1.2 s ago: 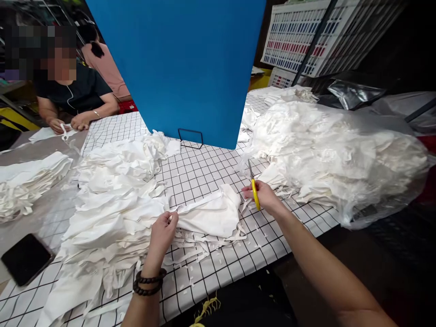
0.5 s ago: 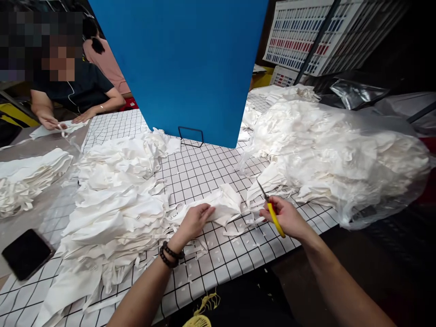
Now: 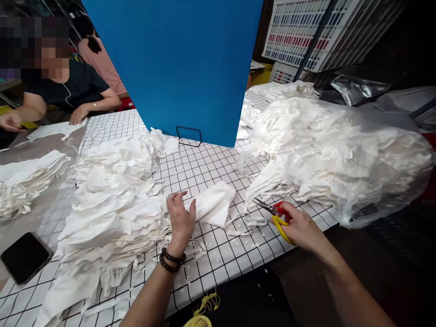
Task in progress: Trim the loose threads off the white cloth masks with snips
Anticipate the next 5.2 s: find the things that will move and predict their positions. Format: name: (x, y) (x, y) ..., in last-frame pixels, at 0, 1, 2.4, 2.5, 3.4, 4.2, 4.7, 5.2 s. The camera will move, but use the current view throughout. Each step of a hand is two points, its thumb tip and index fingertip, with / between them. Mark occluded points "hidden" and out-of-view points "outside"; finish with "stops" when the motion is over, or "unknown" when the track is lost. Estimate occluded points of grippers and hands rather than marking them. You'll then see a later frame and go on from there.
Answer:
red and yellow handled scissors: (276, 215) (248, 234) (249, 239) (246, 241) (244, 245) (251, 237) (261, 215) (246, 236)
white cloth mask: (213, 204) (205, 214) (200, 214) (201, 214) (200, 215) (201, 214) (156, 208) (162, 205)
left hand: (195, 200)/(190, 195) (229, 233)/(234, 235) (219, 232)/(224, 235) (219, 232)/(224, 236) (220, 236)/(225, 244) (216, 232)/(222, 237) (141, 203)/(132, 203) (229, 198)/(227, 208)
right hand: (270, 222)/(271, 217) (236, 243)/(245, 239) (240, 245)/(245, 233) (241, 249)/(246, 237) (239, 251)/(245, 246) (239, 243)/(251, 239) (257, 217)/(257, 212) (247, 231)/(242, 229)

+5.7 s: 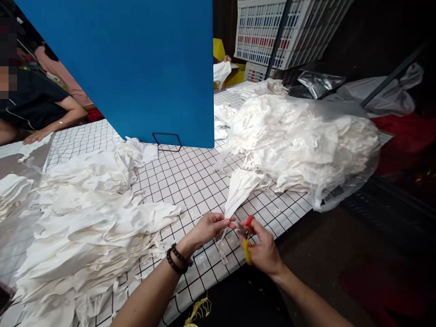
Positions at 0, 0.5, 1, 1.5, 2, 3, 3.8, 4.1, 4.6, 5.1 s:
red and yellow handled scissors: (245, 236) (226, 222) (239, 237) (235, 239) (236, 242) (252, 207) (227, 178) (263, 169) (237, 200) (254, 169)
white cloth mask: (240, 188) (227, 203) (224, 206) (225, 208) (224, 209) (212, 215) (202, 206) (215, 205) (205, 209) (202, 211)
left hand: (233, 220)/(235, 225) (211, 228)/(214, 236) (213, 229)/(216, 238) (214, 233)/(218, 241) (215, 234)/(220, 240) (185, 232)/(190, 239) (161, 233)/(162, 246) (162, 226)/(162, 238) (160, 222)/(160, 232) (148, 225)/(149, 236)
right hand: (242, 236)/(239, 226) (218, 230)/(218, 222) (230, 251)/(237, 234) (225, 255)/(235, 237) (226, 252)/(238, 243) (242, 211)/(244, 206) (222, 182)/(224, 178) (250, 170)/(257, 172) (234, 204)/(238, 197) (235, 178)/(237, 177)

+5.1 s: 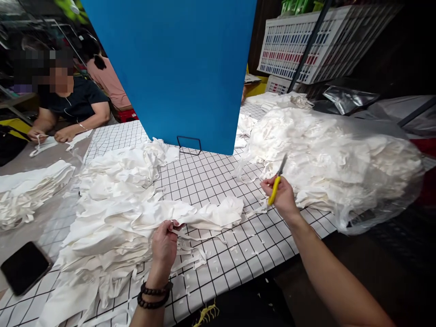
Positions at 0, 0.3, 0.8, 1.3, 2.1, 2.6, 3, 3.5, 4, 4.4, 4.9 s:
red and yellow handled scissors: (277, 180) (228, 221) (276, 163) (237, 210) (240, 220) (231, 222) (251, 226) (241, 235) (242, 238) (242, 238) (273, 212)
white cloth mask: (218, 214) (210, 214) (220, 200) (217, 205) (217, 204) (204, 211) (205, 212) (206, 211) (206, 211) (207, 211) (192, 208)
left hand: (170, 219)/(170, 229) (173, 217)/(172, 226) (170, 216)/(170, 227) (198, 223)/(197, 217) (225, 220)/(228, 225) (216, 224)/(222, 229) (215, 222)/(219, 229) (220, 229)/(225, 236) (221, 231)/(226, 239) (222, 231)/(226, 240) (158, 200)/(162, 202)
right hand: (256, 186)/(258, 186) (228, 223)/(232, 220) (257, 163)/(266, 168) (239, 214)/(237, 209) (232, 225)/(234, 213) (217, 228)/(223, 220) (245, 235)/(247, 222) (239, 242)/(244, 233) (236, 247)/(245, 238) (237, 244)/(248, 240) (263, 215)/(268, 218)

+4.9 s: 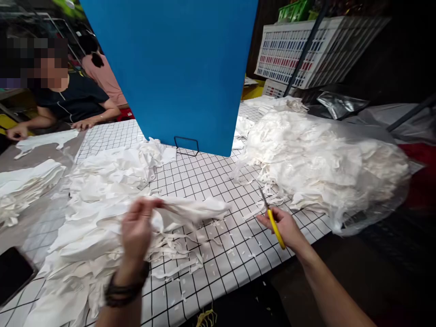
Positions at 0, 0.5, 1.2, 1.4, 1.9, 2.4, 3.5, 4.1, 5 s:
red and yellow handled scissors: (270, 214) (266, 201) (317, 151) (346, 127) (353, 147) (297, 175) (230, 261) (235, 204) (264, 209)
white cloth mask: (191, 212) (150, 219) hidden hidden hidden (139, 221) stops
bunch of white cloth masks: hidden hidden (284, 175) (294, 167) (291, 169) (262, 217) (250, 221) stops
white cloth mask: hidden hidden hidden hidden hidden hidden (243, 204) (224, 220) (233, 210)
left hand: (155, 203)/(159, 205) (160, 206)/(150, 196) (282, 170)/(278, 161) (292, 163)/(282, 144) (276, 170)/(275, 164) (233, 229)/(237, 223) (243, 229)/(237, 242) (212, 232)/(220, 242) (242, 234)/(249, 239)
right hand: (261, 218)/(266, 220) (268, 202)/(267, 200) (316, 154)/(319, 149) (338, 128)/(345, 126) (338, 143)/(343, 146) (297, 179)/(298, 174) (231, 269)/(231, 271) (232, 214)/(229, 203) (261, 210)/(258, 203)

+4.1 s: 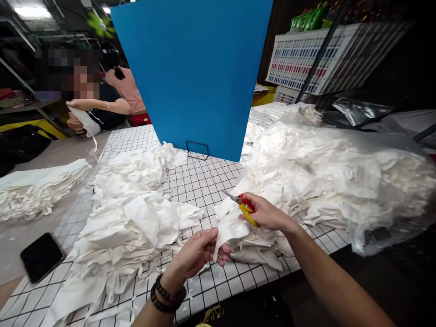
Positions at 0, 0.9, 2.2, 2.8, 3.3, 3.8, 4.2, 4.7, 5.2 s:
red and yellow handled scissors: (243, 206) (272, 213) (270, 246) (271, 249) (271, 250) (324, 208) (278, 194) (256, 182) (319, 206)
white cloth mask: (232, 221) (243, 211) (242, 207) (242, 208) (243, 209) (242, 207) (236, 202) (231, 201) (256, 210)
left hand: (220, 231)/(227, 242) (249, 235)/(256, 241) (244, 235)/(249, 243) (245, 237)/(250, 245) (245, 237)/(249, 245) (229, 230)/(235, 235) (198, 216)/(202, 222) (200, 224)/(201, 234) (253, 223)/(265, 237)
right hand: (239, 216)/(237, 206) (269, 214)/(266, 206) (262, 258)/(273, 246) (266, 257)/(278, 252) (263, 254)/(277, 252) (306, 209)/(311, 207) (273, 195)/(273, 190) (252, 178)/(252, 176) (296, 201)/(305, 199)

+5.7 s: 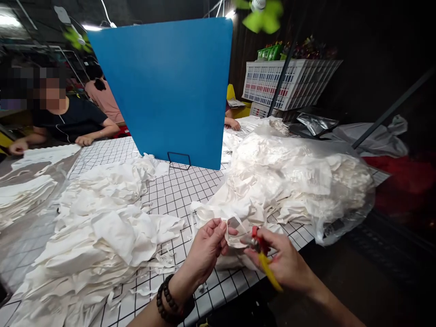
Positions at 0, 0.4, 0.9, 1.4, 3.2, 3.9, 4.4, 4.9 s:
red and yellow handled scissors: (262, 251) (246, 224) (250, 234) (244, 242) (252, 216) (272, 130) (271, 141) hidden
white cloth mask: (221, 216) (213, 217) (208, 215) (207, 217) (117, 231) stops
white cloth mask: hidden hidden hidden hidden (224, 218) (234, 181) (238, 185) (243, 184)
left hand: (228, 222)/(229, 227) (224, 230)/(228, 237) (222, 226)/(226, 230) (224, 232)/(228, 237) (187, 231)/(186, 215) (224, 201)/(221, 190) (212, 211)/(210, 198) (217, 219)/(219, 227)
right hand: (249, 250)/(250, 245) (231, 225)/(236, 221) (242, 244)/(249, 234) (240, 248)/(246, 239) (241, 222)/(246, 217) (248, 136)/(259, 134) (252, 146)/(262, 145) unknown

